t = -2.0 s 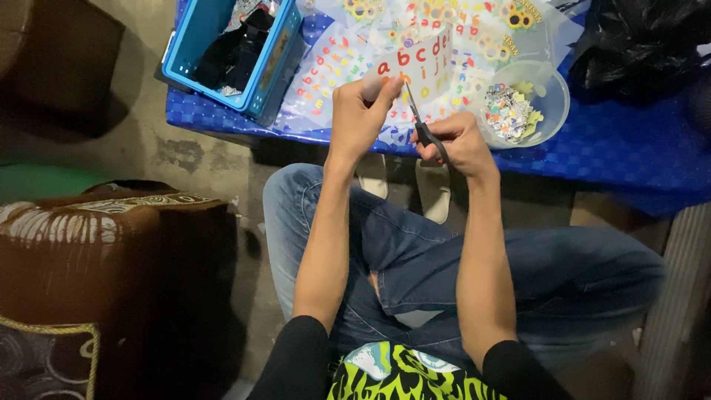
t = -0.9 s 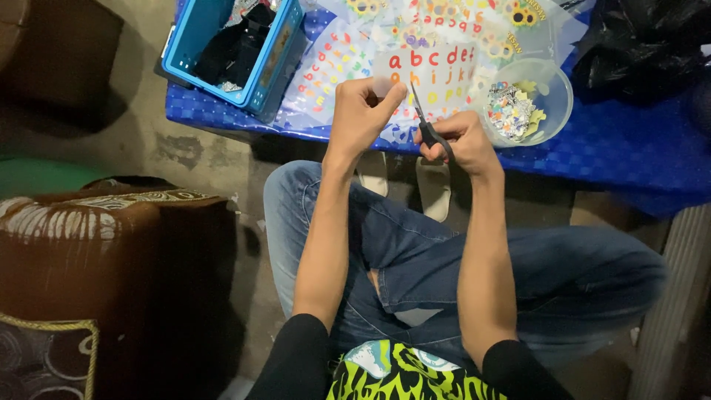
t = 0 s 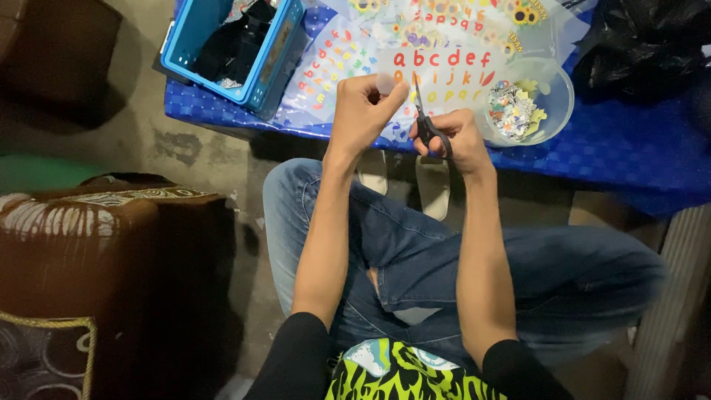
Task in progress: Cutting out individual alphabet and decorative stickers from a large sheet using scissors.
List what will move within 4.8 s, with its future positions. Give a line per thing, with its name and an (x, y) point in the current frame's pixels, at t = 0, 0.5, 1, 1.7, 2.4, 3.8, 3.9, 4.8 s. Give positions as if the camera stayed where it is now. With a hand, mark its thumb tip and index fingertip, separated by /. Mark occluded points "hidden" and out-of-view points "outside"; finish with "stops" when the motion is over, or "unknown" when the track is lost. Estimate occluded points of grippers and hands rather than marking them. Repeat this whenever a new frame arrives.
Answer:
black-handled scissors: (422, 117) (423, 113) (423, 118) (424, 109) (428, 104) (495, 83) (500, 83) (433, 96)
alphabet sticker sheet: (441, 78) (437, 72) (437, 80) (427, 58) (441, 54) (447, 49) (453, 55) (402, 46)
left hand: (411, 81)/(379, 116) (405, 87)/(396, 105) (405, 89)/(401, 100) (405, 75)/(392, 105) (414, 78)/(403, 105) (429, 87)/(437, 92) (436, 91)/(440, 103) (401, 76)/(409, 75)
right hand: (426, 142)/(416, 142) (429, 139)/(415, 137) (432, 149)/(419, 138) (421, 143)/(415, 136) (421, 132)/(416, 128) (462, 91)/(474, 71) (467, 89)/(479, 75) (408, 126)/(416, 100)

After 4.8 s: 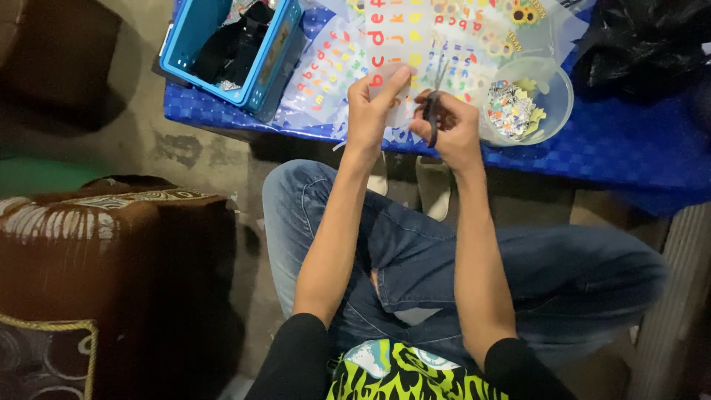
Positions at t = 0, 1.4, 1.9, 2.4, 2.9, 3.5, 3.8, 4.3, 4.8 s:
black-handled scissors: (433, 97) (431, 108) (432, 125) (439, 105) (432, 111) stops
alphabet sticker sheet: (402, 47) (417, 46) (429, 63) (436, 59) (441, 60) (453, 72) (448, 68) (449, 66) (455, 72)
left hand: (402, 76)/(410, 75) (417, 86)/(422, 93) (420, 103)/(403, 120) (373, 73)/(381, 40) (409, 73)/(414, 75) (414, 75)/(417, 88) (413, 76)/(416, 77) (414, 75)/(416, 76) (418, 79)/(414, 100)
right hand: (409, 126)/(417, 100) (417, 138)/(422, 128) (423, 158)/(434, 151) (423, 135)/(426, 121) (415, 142)/(421, 124) (417, 146)/(418, 129) (420, 145)/(418, 131) (420, 144)/(421, 130) (426, 145)/(424, 133)

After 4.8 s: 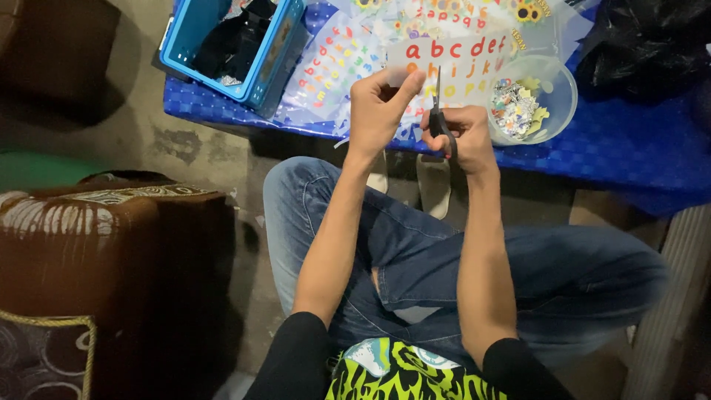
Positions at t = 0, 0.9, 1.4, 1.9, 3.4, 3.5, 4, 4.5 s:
alphabet sticker sheet: (457, 70) (451, 84) (451, 89) (444, 71) (448, 57) (443, 54) (451, 61) (447, 62)
left hand: (419, 76)/(414, 98) (418, 81)/(416, 94) (417, 83)/(413, 72) (412, 71)/(416, 76) (418, 78)/(425, 82) (417, 77)/(421, 90) (422, 79)/(427, 89) (424, 79)/(424, 95)

